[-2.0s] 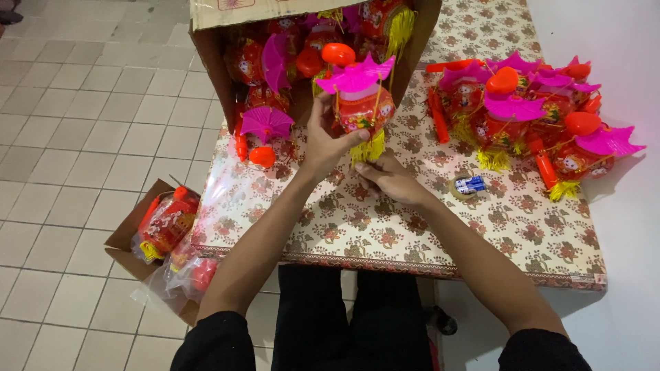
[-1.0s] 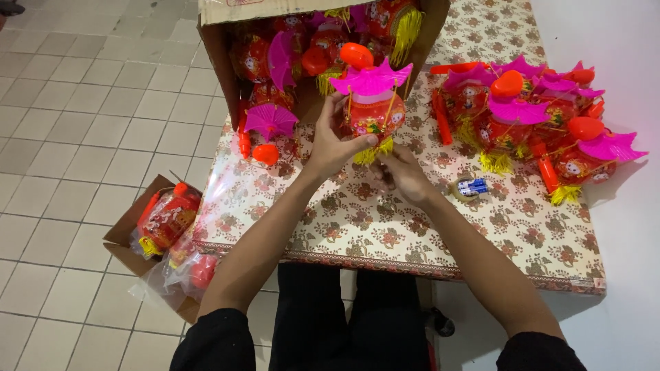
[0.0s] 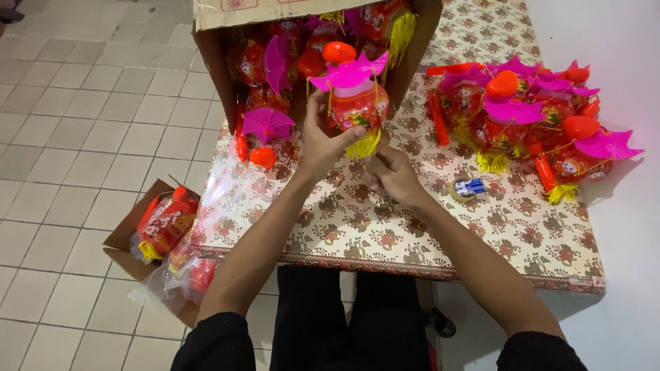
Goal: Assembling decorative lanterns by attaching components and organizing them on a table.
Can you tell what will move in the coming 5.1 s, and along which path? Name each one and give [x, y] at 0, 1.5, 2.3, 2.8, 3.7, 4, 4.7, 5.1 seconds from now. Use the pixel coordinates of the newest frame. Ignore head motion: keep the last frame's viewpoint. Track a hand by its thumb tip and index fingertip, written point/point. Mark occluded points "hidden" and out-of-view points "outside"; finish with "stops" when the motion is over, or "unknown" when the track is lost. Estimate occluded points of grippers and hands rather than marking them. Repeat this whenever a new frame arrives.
red lantern with pink roof and yellow tassel: [356, 103] [373, 113] [369, 110] [366, 104] [365, 118] [404, 121] [569, 165] [560, 162]
left hand: [361, 133]/[333, 91] [372, 144]/[354, 103] [373, 138]/[346, 95] [368, 134]/[345, 93] [349, 138]/[351, 93] [405, 147]/[376, 99] [555, 184]/[550, 147] [559, 185]/[547, 151]
right hand: [368, 161]/[365, 168] [396, 145]/[385, 129] [393, 137]/[393, 138] [380, 152]/[382, 160] [404, 127]/[397, 117] [471, 115]/[503, 95] [595, 188]/[618, 169] [574, 183]/[601, 165]

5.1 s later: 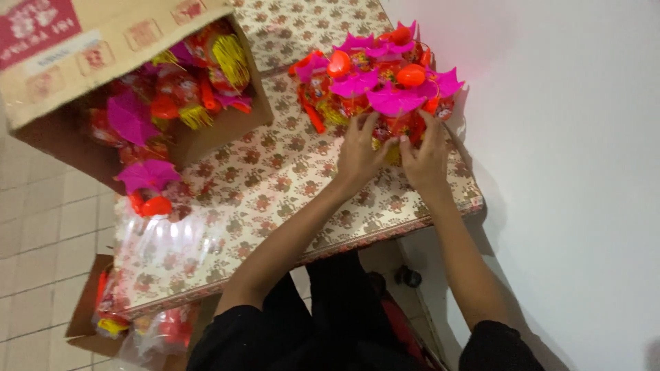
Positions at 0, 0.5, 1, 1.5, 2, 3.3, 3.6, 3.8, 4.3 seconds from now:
red lantern with pink roof and yellow tassel: [145, 165] [145, 165] [145, 165] [145, 165] [145, 165] [242, 141] [252, 131] [263, 112] [268, 116]
left hand: [398, 137]/[381, 113] [396, 139]/[381, 112] [391, 143]/[375, 127] [334, 151]/[332, 145] [166, 205]/[111, 184] [201, 142]/[209, 144] [159, 144]/[185, 130] [193, 179]/[196, 135] [200, 143]/[203, 129]
right hand: [404, 133]/[419, 111] [409, 141]/[428, 117] [391, 148]/[404, 129] [360, 174]/[365, 157] [236, 210]/[238, 196] [220, 180]/[254, 113] [218, 167]/[243, 116] [230, 148]/[259, 98] [271, 125]/[270, 124]

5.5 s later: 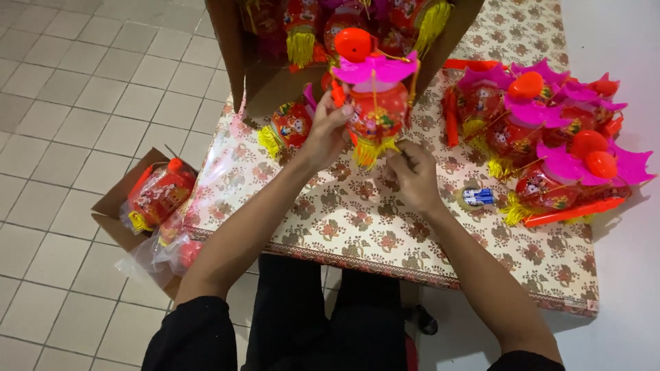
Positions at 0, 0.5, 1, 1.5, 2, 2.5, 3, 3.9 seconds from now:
left hand: [350, 105]/[351, 91] [352, 108]/[350, 93] [370, 111]/[363, 91] [348, 96]/[341, 85] [359, 97]/[344, 83] [363, 102]/[356, 87] [371, 108]/[366, 84] [350, 95]/[343, 81]
right hand: [390, 150]/[385, 161] [401, 140]/[391, 154] [392, 155]/[389, 142] [381, 152]/[376, 169] [396, 151]/[382, 157] [394, 144]/[388, 162] [388, 148]/[383, 143] [391, 153]/[383, 149]

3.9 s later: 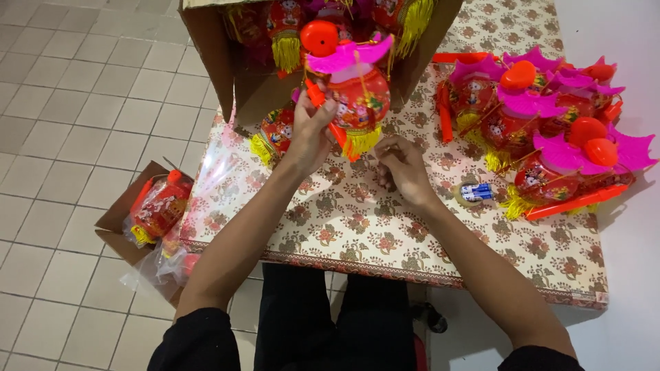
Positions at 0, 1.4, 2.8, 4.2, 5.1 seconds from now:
red lantern with pink roof and yellow tassel: [358, 93] [358, 95] [364, 101] [362, 100] [374, 104]
left hand: [332, 99]/[326, 85] [346, 109]/[326, 95] [349, 109]/[331, 92] [350, 111]/[331, 96] [377, 136]/[343, 97]
right hand: [382, 154]/[374, 151] [370, 157]/[368, 167] [378, 155]/[374, 166] [375, 149]/[371, 164] [368, 161]/[369, 162]

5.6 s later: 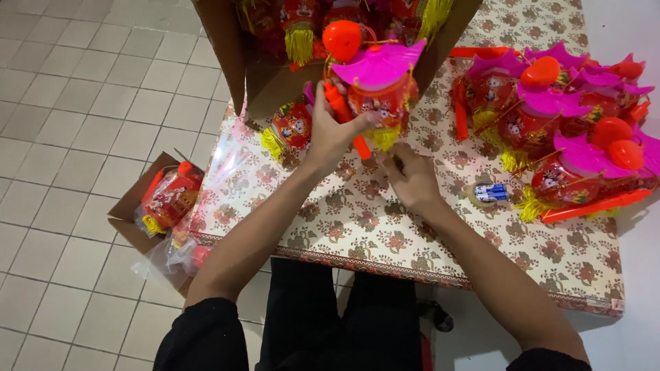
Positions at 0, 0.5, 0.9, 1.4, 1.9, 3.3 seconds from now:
red lantern with pink roof and yellow tassel: [383, 93] [398, 107] [388, 97] [380, 94] [396, 123] [374, 136]
left hand: [375, 125]/[346, 95] [389, 132]/[354, 101] [382, 123]/[347, 94] [371, 110]/[346, 92] [373, 133]/[366, 109] [345, 123]/[369, 86]
right hand: [382, 156]/[380, 162] [414, 140]/[421, 140] [404, 143]/[403, 148] [406, 146]/[396, 147] [426, 135]/[425, 128] [388, 149]/[387, 154]

